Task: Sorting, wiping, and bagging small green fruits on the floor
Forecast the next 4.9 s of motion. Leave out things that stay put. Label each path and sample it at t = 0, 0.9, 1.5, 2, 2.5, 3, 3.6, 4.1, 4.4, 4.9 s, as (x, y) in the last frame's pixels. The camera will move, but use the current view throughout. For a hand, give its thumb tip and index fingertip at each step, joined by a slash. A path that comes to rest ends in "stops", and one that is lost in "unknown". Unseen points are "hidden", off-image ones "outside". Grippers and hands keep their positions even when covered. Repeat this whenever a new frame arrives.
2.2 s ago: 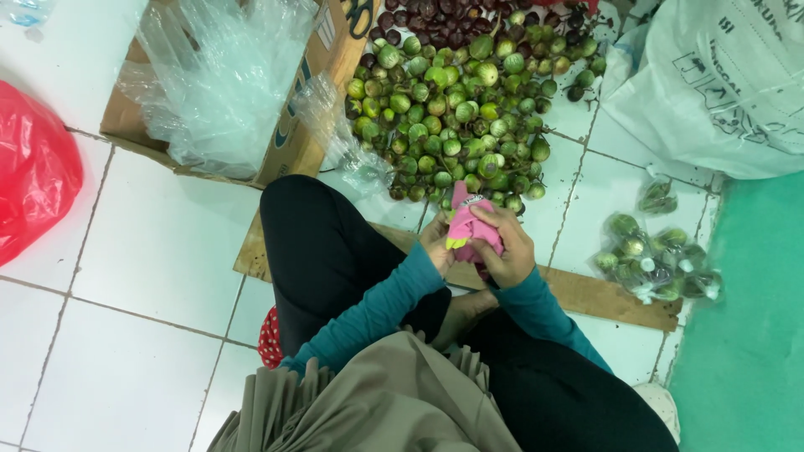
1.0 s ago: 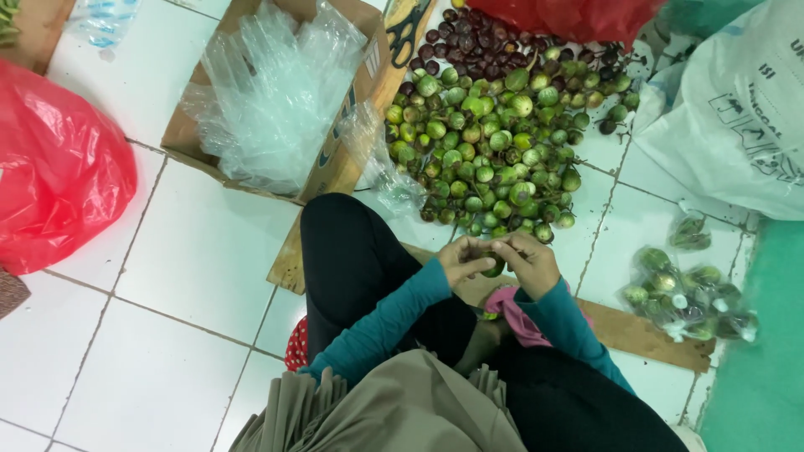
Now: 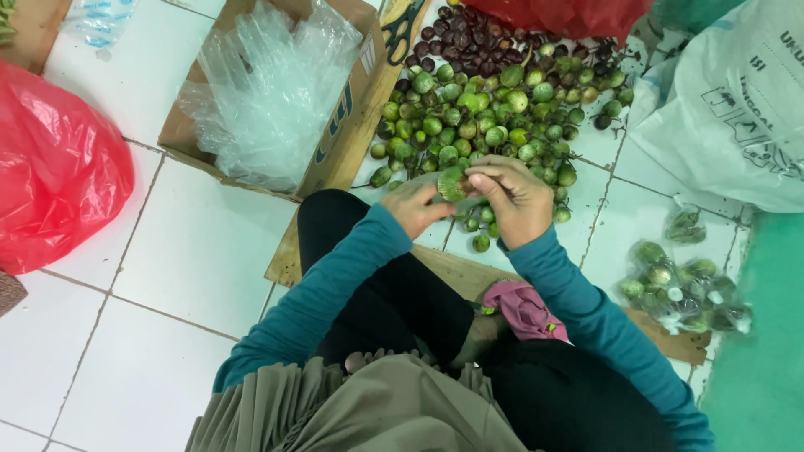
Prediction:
pink cloth with yellow trim: (525, 310) (525, 310) (525, 310) (538, 298) (552, 275) (490, 233) (493, 238) (486, 232) (517, 217) (517, 226)
small clear plastic bag: (436, 197) (441, 216) (409, 183) (414, 155) (426, 169) stops
small round green fruit: (452, 185) (426, 207) (413, 218) (410, 218) stops
small round pale green fruit: hidden hidden hidden hidden (467, 207) hidden hidden hidden (492, 248) (483, 252)
left hand: (448, 208)/(457, 208) (451, 231)/(454, 229) (408, 183)/(409, 179) (438, 188)/(438, 188) (469, 216)/(463, 190) (481, 256)/(470, 227) (471, 237)/(481, 239) (471, 245)/(476, 244) (491, 244)/(492, 240) (504, 254)/(498, 239)
right hand: (470, 177)/(469, 171) (458, 207)/(461, 207) (515, 235)/(518, 232) (504, 306)/(517, 272) (553, 273)/(557, 268) (488, 236)/(485, 226) (498, 243)/(492, 235) (478, 253)/(483, 234) (512, 239)/(522, 229) (511, 237)/(527, 222)

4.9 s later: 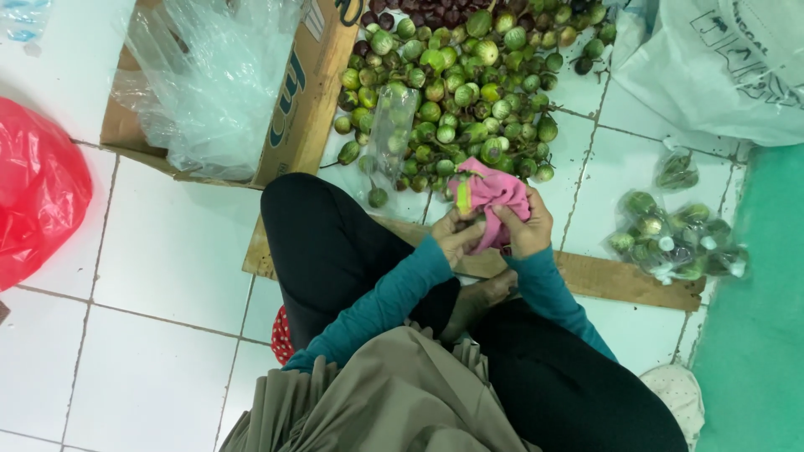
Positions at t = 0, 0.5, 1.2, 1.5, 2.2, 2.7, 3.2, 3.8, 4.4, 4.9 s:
pink cloth with yellow trim: (490, 197) (462, 184) (454, 204) (508, 192) (536, 182) (482, 201) (523, 261) (515, 272) stops
small clear plastic bag: (391, 142) (391, 142) (391, 142) (391, 142) (391, 142) (391, 142) (391, 142) (391, 142) (400, 123) (429, 159)
small round pale green fruit: (467, 222) (468, 217) (478, 221) (483, 223) (469, 198) (488, 234) (442, 215) (458, 188) (460, 187) (457, 178)
left hand: (489, 222)/(483, 207) (482, 223)/(466, 203) (467, 226)/(457, 183) (494, 231)/(475, 173) (476, 207)/(466, 179) (488, 222)/(485, 222) (433, 203)/(436, 207) (456, 169)/(460, 163) (417, 118)/(418, 101) (427, 159)/(420, 159)
right hand: (494, 204)/(510, 187) (483, 209)/(480, 196) (468, 221)/(463, 214) (519, 194)/(512, 195) (554, 194)/(545, 182) (498, 207)/(501, 204) (509, 295)/(511, 279) (472, 186)/(471, 163) (468, 179)/(463, 170) (477, 176)/(474, 169)

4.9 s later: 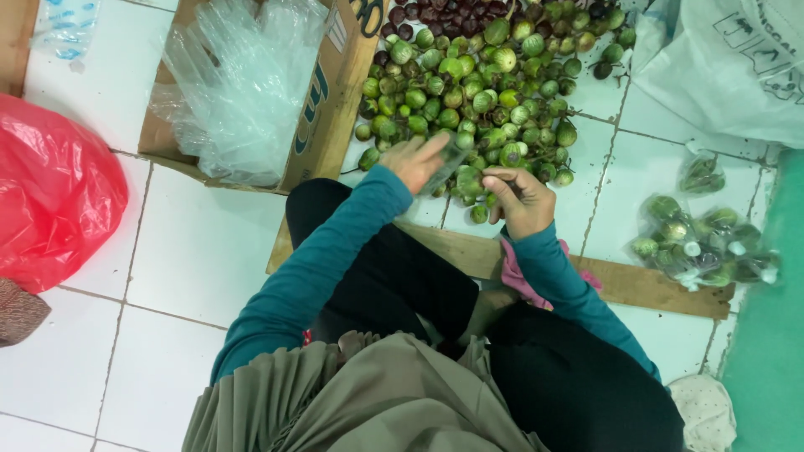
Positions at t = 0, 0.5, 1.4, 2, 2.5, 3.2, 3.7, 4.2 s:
pink cloth with yellow trim: (530, 275) (530, 275) (527, 264) (536, 276) (555, 268) (476, 114) (301, 105) (393, 130)
small clear plastic bag: (442, 163) (444, 182) (437, 161) (460, 212) stops
small round pale green fruit: (470, 182) (453, 181) (437, 199) (427, 210) stops
small round green fruit: hidden hidden hidden hidden (488, 157) hidden hidden (362, 108)
left hand: (440, 163)/(433, 164) (434, 189)/(431, 192) (414, 151)/(423, 136) (518, 227)/(533, 221) (506, 182)/(495, 157) (475, 137)/(459, 109) (392, 116)/(394, 118) (376, 93)/(372, 94)
right hand: (490, 180)/(487, 172) (461, 172)/(462, 168) (536, 220)/(540, 213) (516, 277)/(518, 266) (567, 256)/(574, 248) (470, 91)/(473, 91) (335, 140)/(341, 106) (395, 42)/(403, 37)

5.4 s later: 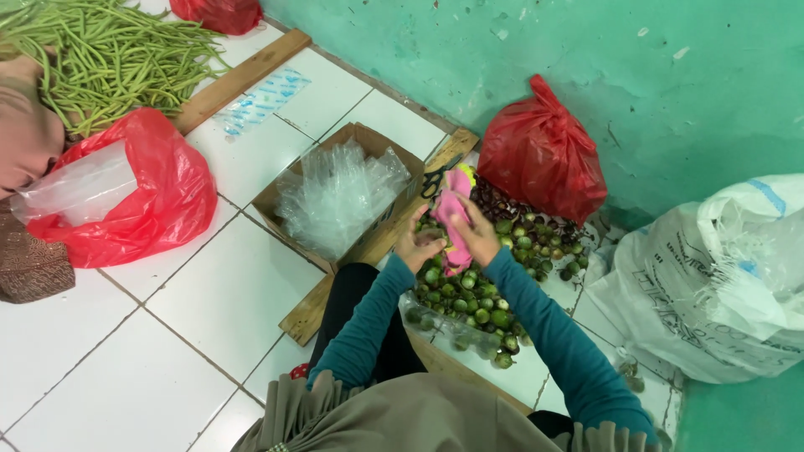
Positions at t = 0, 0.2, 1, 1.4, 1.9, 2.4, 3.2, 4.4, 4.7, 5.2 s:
pink cloth with yellow trim: (455, 216) (446, 226) (437, 238) (494, 219) (472, 243) (511, 320) (537, 356) (487, 277) (449, 265) (472, 377)
small clear plastic bag: (450, 328) (450, 328) (450, 328) (450, 328) (450, 328) (450, 328) (450, 328) (427, 294) (418, 293) (420, 282)
small round green fruit: (428, 236) (429, 241) (431, 257) (425, 257) (411, 254) (484, 311) (503, 331) (436, 287) hidden hidden
left hand: (449, 243)/(427, 206) (450, 241)/(431, 211) (441, 250)/(430, 230) (418, 241)/(423, 232) (398, 239)/(410, 233) (489, 287)/(500, 289) (478, 329)/(481, 321) (431, 294)/(430, 291) (424, 290)/(423, 287) (423, 288)/(419, 285)
right hand: (444, 216)/(448, 194) (442, 224)/(450, 197) (437, 232)/(436, 225) (490, 206)/(487, 210) (472, 239)/(488, 246) (504, 324)/(503, 317) (529, 348)/(529, 343) (452, 290)/(456, 292) (434, 287)/(435, 280) (468, 376)/(465, 367)

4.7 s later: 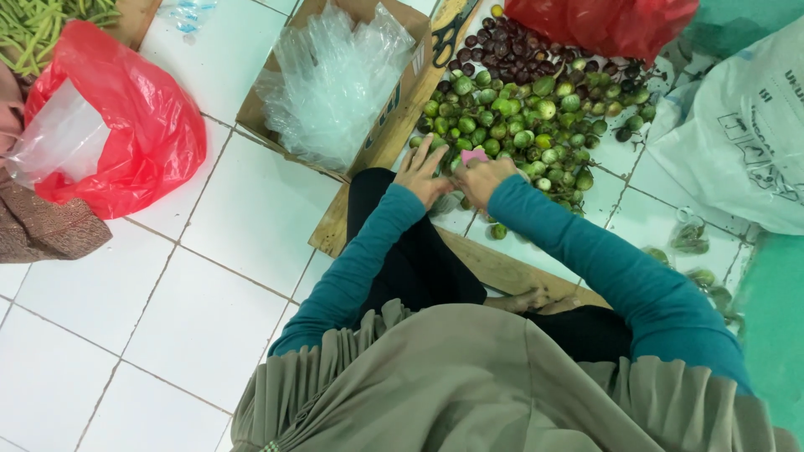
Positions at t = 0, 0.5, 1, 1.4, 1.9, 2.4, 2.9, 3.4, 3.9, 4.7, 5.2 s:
pink cloth with yellow trim: (476, 158) (513, 266) stops
small clear plastic bag: (445, 192) (445, 178) (481, 168) (528, 134) (523, 135) (513, 151) (494, 166) (488, 191) (486, 210) (471, 185) (481, 196)
left hand: (450, 189)/(449, 185) (449, 185)/(444, 183) (487, 149)/(496, 144) (494, 209)/(469, 147) (499, 197)/(497, 156) (501, 181)/(497, 150) (506, 215)/(499, 149) (508, 220)/(509, 209) (503, 234)/(498, 228) (492, 215)/(500, 218) (494, 222)/(500, 221)
right hand: (461, 184)/(462, 175) (508, 265)/(505, 255) (477, 156)/(482, 144) (546, 108)/(526, 100) (516, 119)/(517, 113) (516, 139)/(520, 132) (500, 167)/(508, 163) (511, 162)/(519, 159) (477, 177)/(484, 177) (507, 153)/(505, 125) (489, 157)/(491, 151)

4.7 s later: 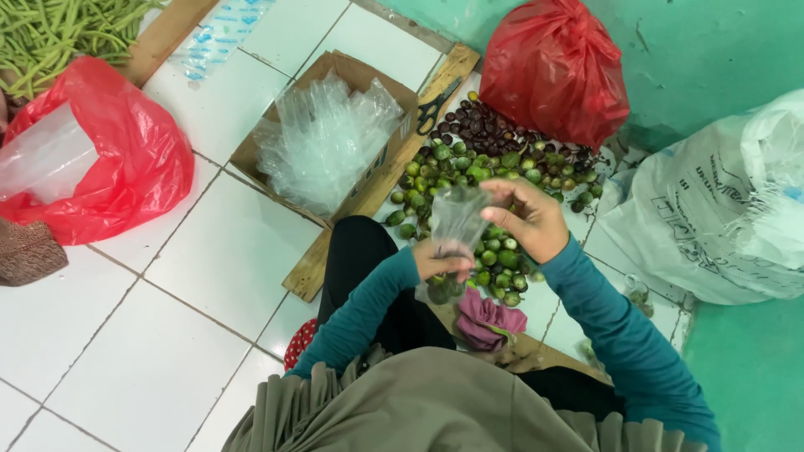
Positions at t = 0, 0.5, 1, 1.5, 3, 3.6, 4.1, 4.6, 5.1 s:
small clear plastic bag: (452, 236) (460, 247) (461, 248) (444, 244) (424, 274) (416, 284) (443, 265) (444, 251) (448, 247)
left hand: (470, 265)/(477, 268) (471, 273)/(476, 272) (469, 259)/(466, 274) (450, 254)/(450, 270) (437, 256)/(437, 275) (440, 257)/(436, 275) (449, 260)/(456, 241) (442, 231)/(443, 226) (457, 237)/(451, 237)
right hand: (487, 208)/(486, 185) (470, 211)/(472, 206) (480, 204)/(484, 202) (470, 219)/(472, 211) (461, 238)/(469, 237) (444, 256)/(437, 240) (456, 240)/(453, 240) (451, 244)/(451, 233) (452, 237)/(455, 235)

